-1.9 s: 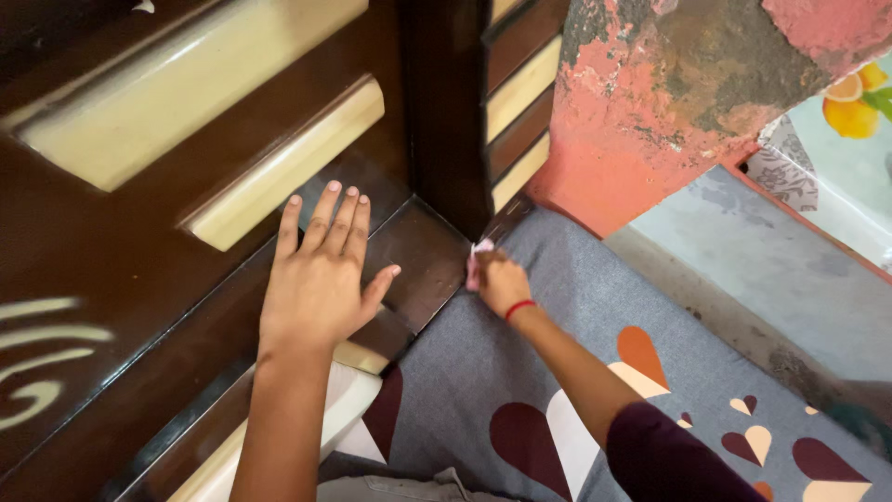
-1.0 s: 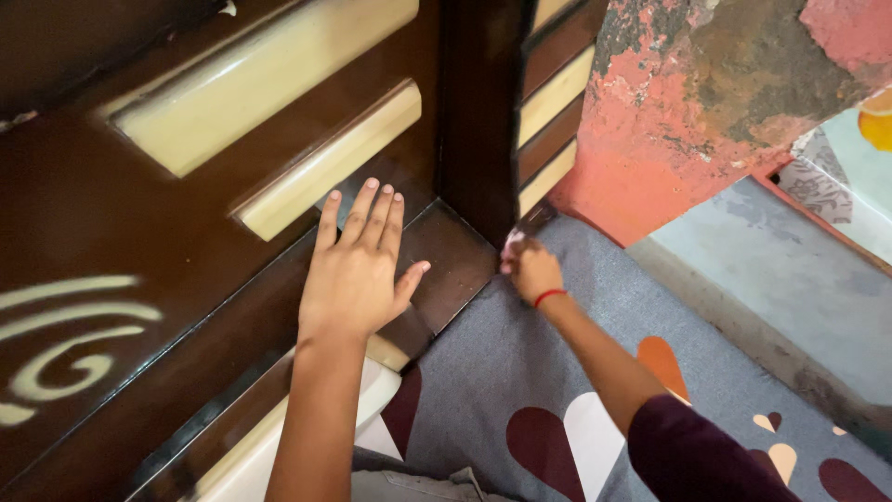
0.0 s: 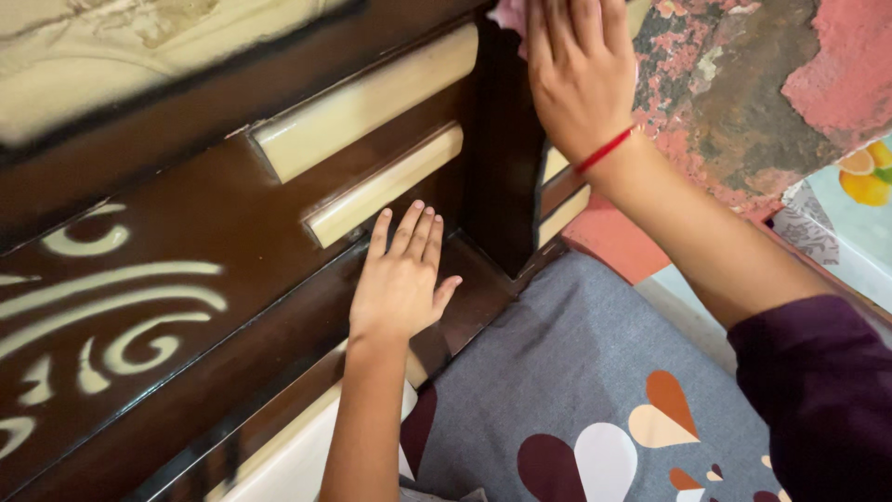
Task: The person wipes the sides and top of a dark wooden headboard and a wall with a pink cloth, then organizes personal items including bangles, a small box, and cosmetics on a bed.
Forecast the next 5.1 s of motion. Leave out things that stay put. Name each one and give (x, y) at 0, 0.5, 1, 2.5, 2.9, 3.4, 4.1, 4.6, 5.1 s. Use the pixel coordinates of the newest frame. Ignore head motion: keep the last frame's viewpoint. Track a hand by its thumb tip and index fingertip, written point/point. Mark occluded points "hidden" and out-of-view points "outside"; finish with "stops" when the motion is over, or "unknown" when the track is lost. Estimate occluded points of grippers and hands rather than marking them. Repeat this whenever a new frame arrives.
pink cloth: (510, 17) (501, 109) (473, 216) (392, 95) (189, 241) (426, 163) outside outside outside
left hand: (457, 278)/(433, 217) (455, 276)/(429, 216) (450, 275)/(426, 214) (443, 273)/(423, 223) (443, 271)/(423, 221) (450, 279)/(428, 247) outside outside outside
right hand: (543, 50)/outside (505, 145)/(491, 103) (485, 244)/(471, 222) (430, 110)/(409, 48) (273, 260)/(191, 225) (453, 179)/(429, 149) (113, 458)/outside outside outside

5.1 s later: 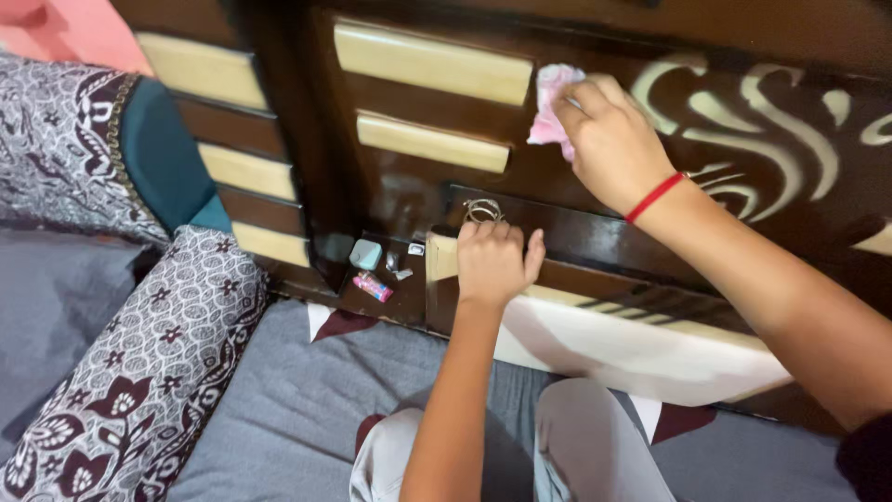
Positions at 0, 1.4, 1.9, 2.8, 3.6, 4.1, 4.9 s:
pink cloth: (555, 106) (752, 332) (728, 336) (432, 191) (678, 236) (820, 256) (533, 229)
bunch of metal bangles: (482, 213) (474, 207) (479, 195) (402, 233) (393, 242) (383, 239) (393, 243)
left hand: (538, 233)/(514, 248) (470, 235)/(467, 219) (469, 204)/(456, 205) (396, 244)/(387, 247) (374, 259)/(368, 261) (360, 260)/(356, 262) (379, 244)/(372, 252)
right hand: (573, 145)/(555, 105) (791, 313)/(752, 276) (745, 337)/(704, 285) (413, 234)/(420, 197) (666, 270)/(669, 234) (796, 282)/(804, 255) (529, 217)/(519, 186)

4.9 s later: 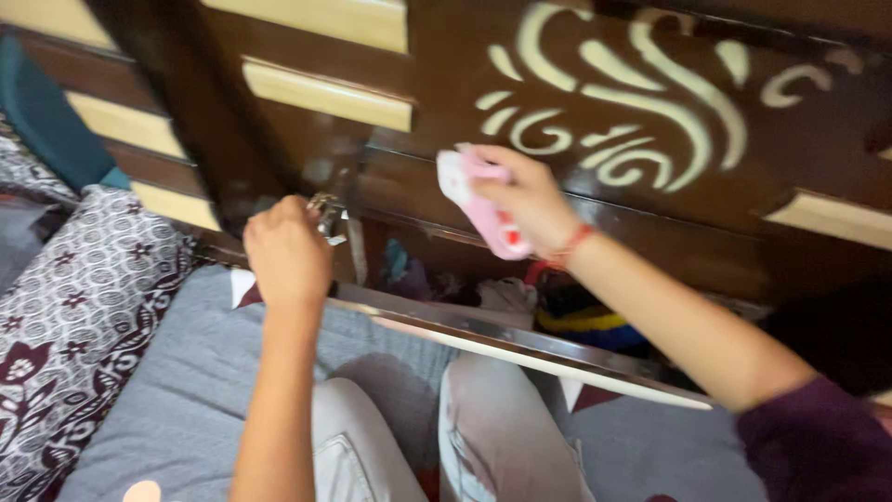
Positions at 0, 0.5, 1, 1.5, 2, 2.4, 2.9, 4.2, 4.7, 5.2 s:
pink cloth: (481, 199) (365, 162) (397, 170) (556, 207) (721, 237) (771, 284) (782, 401) (360, 283) (714, 364) (797, 457)
bunch of metal bangles: (325, 211) (317, 199) (319, 206) (311, 208) (306, 204) (304, 204) (305, 197) (253, 241) (284, 320) (298, 343)
left hand: (314, 211)/(307, 220) (319, 209)/(313, 209) (316, 210)/(311, 211) (300, 213)/(297, 219) (293, 212)/(288, 220) (287, 215)/(285, 217) (290, 200)/(286, 204) (244, 246)/(246, 251) (286, 326)/(282, 332) (308, 341)/(276, 344)
right hand: (475, 186)/(467, 151) (352, 202)/(358, 173) (387, 207)/(396, 165) (551, 241)/(555, 197) (713, 265)/(722, 224) (788, 266)/(785, 254) (771, 423)/(776, 357) (350, 301)/(365, 293) (701, 385)/(731, 345) (824, 435)/(762, 422)

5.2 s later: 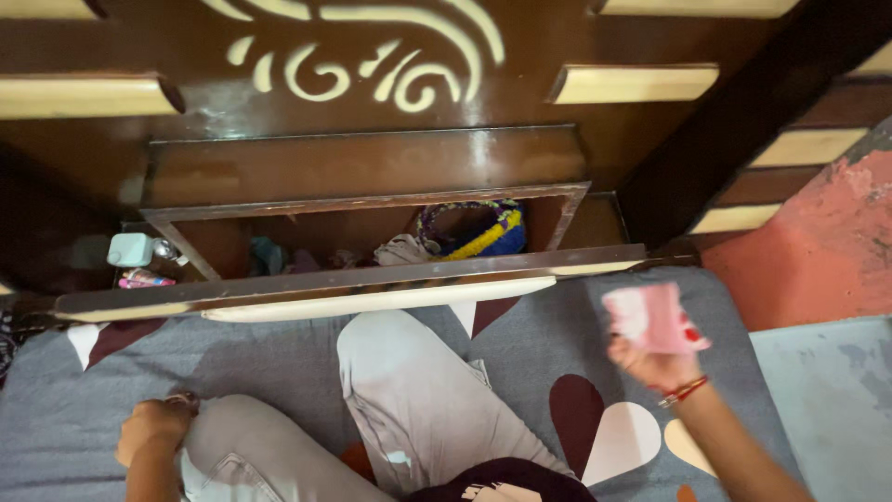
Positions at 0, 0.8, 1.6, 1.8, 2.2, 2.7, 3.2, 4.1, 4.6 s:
pink cloth: (652, 319) (549, 300) (620, 280) (634, 274) (557, 288) (613, 280) (606, 270) (169, 326) (166, 310)
bunch of metal bangles: (181, 403) (173, 421) stops
brown headboard compartment door with white pad: (369, 290) (372, 290) (372, 287) (369, 285) (364, 292) (360, 288) (346, 294) (342, 330) (336, 291)
left hand: (194, 396)/(157, 415) (463, 295)/(407, 235) (466, 286)/(411, 258) (464, 288)/(410, 259) (464, 286)/(407, 257) (466, 285)/(408, 257) (460, 283)/(406, 261) (231, 428)/(225, 408) (168, 483)/(161, 456)
right hand: (666, 293)/(621, 302) (568, 284)/(529, 286) (616, 247)/(583, 241) (624, 236)/(585, 236) (566, 255)/(532, 263) (591, 273)/(576, 245) (607, 297)/(615, 233) (139, 346)/(163, 293) (222, 312)/(219, 302)

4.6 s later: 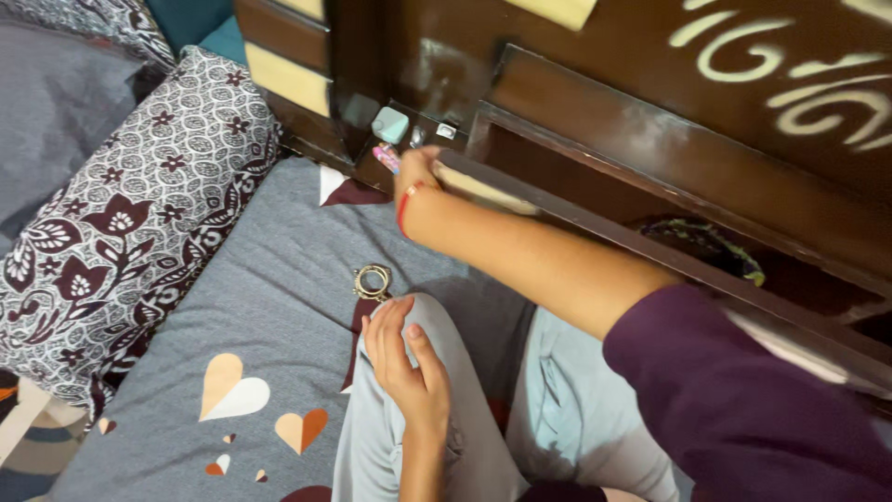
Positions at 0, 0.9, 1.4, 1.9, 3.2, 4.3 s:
pink cloth: (450, 181) (428, 160) (523, 202) (878, 329) (823, 436) outside
brown headboard compartment door with white pad: (641, 258) (641, 258) (641, 258) (643, 249) (655, 238) (665, 209)
left hand: (412, 327)/(409, 302) (408, 335)/(406, 312) (479, 300)/(476, 278) (730, 280)/(745, 249) (852, 237)/(848, 164) outside
right hand: (441, 205)/(440, 195) (446, 166)/(454, 149) (549, 216)/(553, 184) (878, 346)/outside (864, 446)/(826, 416) outside

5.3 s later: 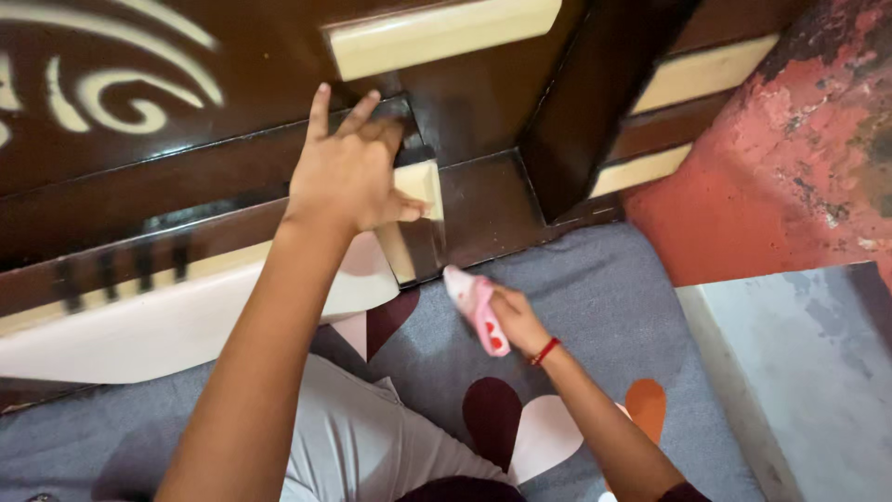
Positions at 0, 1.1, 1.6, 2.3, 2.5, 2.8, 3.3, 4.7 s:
pink cloth: (477, 308) (462, 233) (471, 179) (536, 249) (510, 289) (475, 260) (573, 268) (511, 203)
left hand: (419, 225)/(404, 144) (484, 364)/(454, 295) (487, 380)/(454, 293) stops
right hand: (486, 293)/(471, 291) (463, 262)/(454, 240) (465, 202)/(465, 174) (515, 264)/(529, 264) (518, 310)/(529, 314) (472, 292)/(467, 262) (545, 291)/(547, 289) (509, 217)/(526, 194)

